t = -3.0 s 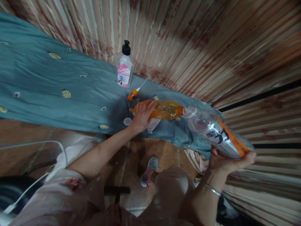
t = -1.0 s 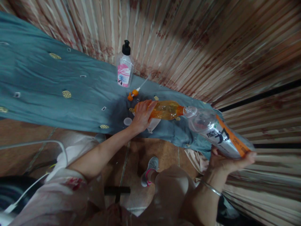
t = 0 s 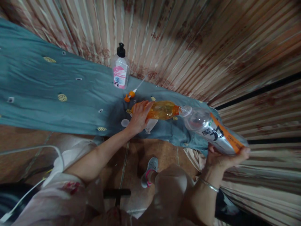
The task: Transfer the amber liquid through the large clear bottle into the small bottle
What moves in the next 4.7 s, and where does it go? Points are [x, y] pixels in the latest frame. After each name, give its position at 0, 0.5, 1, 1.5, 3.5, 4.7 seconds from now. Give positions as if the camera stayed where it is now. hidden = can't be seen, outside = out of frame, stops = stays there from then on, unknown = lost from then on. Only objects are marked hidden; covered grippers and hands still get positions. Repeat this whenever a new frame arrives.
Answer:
large clear bottle with orange and white label: [214, 131] [210, 130] [209, 130] [208, 128] hidden [207, 129]

